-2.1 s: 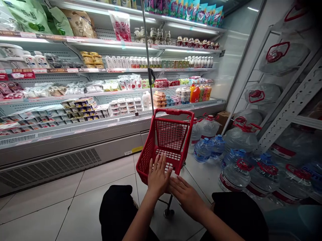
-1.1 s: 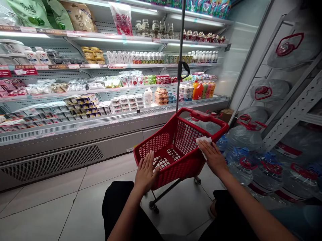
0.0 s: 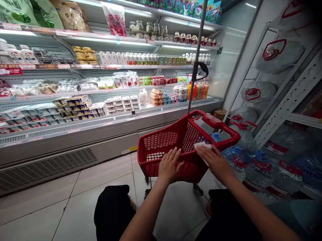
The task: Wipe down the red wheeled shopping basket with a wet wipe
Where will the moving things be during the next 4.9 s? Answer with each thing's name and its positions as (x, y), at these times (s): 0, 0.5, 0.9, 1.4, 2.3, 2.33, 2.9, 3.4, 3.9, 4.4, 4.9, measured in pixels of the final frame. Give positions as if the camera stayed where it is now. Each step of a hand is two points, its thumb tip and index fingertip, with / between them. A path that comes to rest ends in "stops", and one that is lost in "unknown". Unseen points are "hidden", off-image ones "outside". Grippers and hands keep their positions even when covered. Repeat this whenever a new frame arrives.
red wheeled shopping basket: (181, 149) (176, 148) (176, 148) (177, 147) (177, 140) (177, 140) (174, 144) (174, 143) (175, 143) (173, 142) (173, 140)
white wet wipe: (202, 147) (196, 149) (221, 138) (202, 143) (191, 141) (188, 143) (191, 142) (184, 167) (193, 160) (184, 168) (185, 174)
left hand: (183, 163)/(181, 150) (181, 163)/(179, 149) (182, 164)/(180, 149) (182, 165)/(180, 151) (163, 164)/(159, 151) (165, 165)/(160, 152) (163, 173)/(164, 157) (173, 173)/(173, 157) (170, 168)/(172, 156) (179, 174)/(180, 160) (184, 177)/(185, 160)
right hand: (212, 161)/(196, 148) (204, 163)/(192, 149) (223, 151)/(216, 135) (210, 157)/(198, 145) (194, 152)/(186, 140) (191, 154)/(183, 142) (195, 152)/(186, 141) (185, 181)/(176, 168) (192, 171)/(190, 158) (186, 174)/(183, 162) (186, 177)/(185, 163)

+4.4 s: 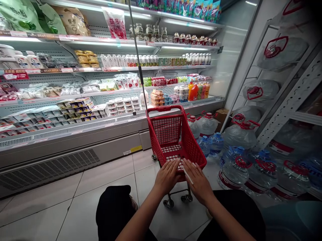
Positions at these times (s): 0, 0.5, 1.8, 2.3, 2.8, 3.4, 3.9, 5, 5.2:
red wheeled shopping basket: (174, 142) (174, 140) (182, 148) (184, 149) (188, 147) (188, 147) (183, 148) stops
white wet wipe: (185, 168) (186, 173) (213, 163) (203, 158) (195, 157) (185, 155) (206, 163) (184, 158) (193, 141)
left hand: (179, 174)/(180, 160) (185, 177)/(185, 160) (169, 156)/(169, 145) (173, 155)/(172, 144) (187, 166)/(182, 142) (186, 162)/(178, 144) (178, 162)/(173, 146) (180, 160)/(176, 148) (180, 161)/(178, 149)
right hand: (187, 174)/(184, 162) (186, 177)/(185, 163) (201, 165)/(205, 153) (201, 163)/(201, 150) unknown

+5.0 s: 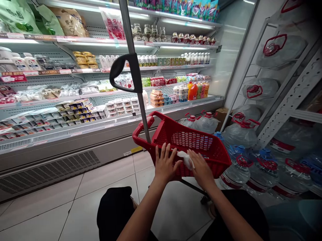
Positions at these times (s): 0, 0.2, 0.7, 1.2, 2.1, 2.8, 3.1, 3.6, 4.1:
red wheeled shopping basket: (183, 147) (185, 148) (186, 148) (186, 148) (183, 148) (178, 147) (172, 145) (169, 146) (169, 143)
white wet wipe: (185, 159) (194, 141) (183, 154) (188, 155) hidden (176, 160) (191, 165) (190, 173) (180, 166)
left hand: (181, 161)/(177, 148) (181, 162)/(179, 149) (174, 161)/(176, 146) (174, 163)/(176, 146) (170, 161)/(172, 144) (171, 164)/(175, 149) (167, 159)/(166, 144) (176, 161)/(170, 147) (173, 159)/(172, 149)
right hand: (193, 160)/(189, 149) (196, 146)/(194, 134) (192, 162)/(184, 151) (194, 158)/(187, 147) (177, 162)/(172, 149) (181, 163)/(174, 150) (197, 174)/(188, 159) (197, 182)/(187, 166) (190, 181)/(178, 168)

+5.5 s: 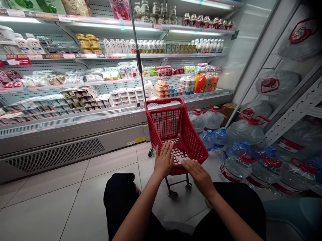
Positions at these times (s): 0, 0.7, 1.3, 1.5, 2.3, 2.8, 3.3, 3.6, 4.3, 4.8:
white wet wipe: (184, 161) (189, 162) (194, 160) (198, 159) (200, 153) (184, 152) (174, 157) (180, 150) (176, 148) (184, 139)
left hand: (172, 155)/(174, 143) (169, 155)/(173, 144) (168, 156)/(173, 145) (169, 156)/(173, 145) (164, 154)/(165, 141) (172, 153)/(169, 141) (158, 148)/(154, 138) (168, 156)/(164, 145) (167, 160)/(163, 147) (163, 161)/(157, 143)
right hand: (194, 171)/(183, 162) (198, 179)/(184, 169) (204, 177)/(191, 166) (206, 174)/(195, 163) (204, 165)/(196, 155) (187, 161)/(177, 154) (183, 167)/(172, 162) (187, 163)/(176, 154) (181, 160)/(172, 150) (188, 150)/(178, 141)

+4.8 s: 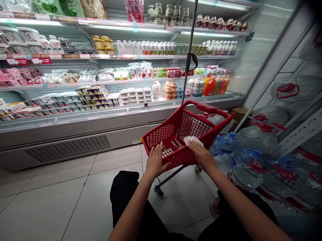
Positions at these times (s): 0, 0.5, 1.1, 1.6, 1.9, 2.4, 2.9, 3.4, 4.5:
red wheeled shopping basket: (184, 137) (184, 138) (183, 141) (181, 142) (180, 142) (178, 142) (177, 141) (176, 140) (182, 138)
white wet wipe: (193, 141) (193, 142) (216, 136) (219, 135) (211, 136) (208, 137) (223, 126) (215, 128) (210, 133)
left hand: (170, 162)/(164, 143) (168, 159)/(160, 142) (179, 159)/(176, 144) (198, 161)/(197, 145) (197, 162)/(195, 144) (196, 161)/(195, 145) (196, 158)/(194, 142) (196, 157)/(193, 141) (172, 160)/(176, 151)
right hand: (195, 152)/(186, 142) (197, 152)/(188, 142) (220, 147)/(211, 135) (224, 146)/(213, 136) (219, 145)/(209, 136) (218, 146)/(207, 136) (225, 138)/(217, 128) (218, 138)/(211, 128) (217, 144)/(209, 133)

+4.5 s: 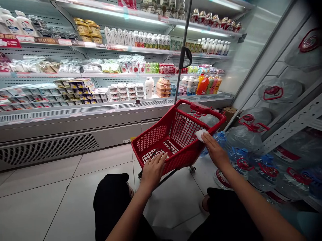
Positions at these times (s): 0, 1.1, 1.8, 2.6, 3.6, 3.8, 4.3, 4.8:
red wheeled shopping basket: (174, 139) (174, 139) (171, 140) (164, 139) (173, 133) stops
white wet wipe: (202, 135) (201, 137) (192, 139) (179, 149) (183, 163) (188, 163) (179, 163) (196, 157)
left hand: (163, 163)/(168, 154) (165, 163)/(168, 153) (176, 170)/(179, 156) (173, 170)/(169, 150) (175, 165)/(177, 151) (176, 168)/(180, 154) (168, 162)/(176, 151) (167, 163)/(175, 155)
right hand: (209, 146)/(202, 135) (201, 147)/(193, 138) (196, 144)/(187, 136) (181, 156)/(173, 146) (186, 175)/(180, 162) (194, 174)/(185, 162) (183, 174)/(176, 161) (204, 165)/(200, 153)

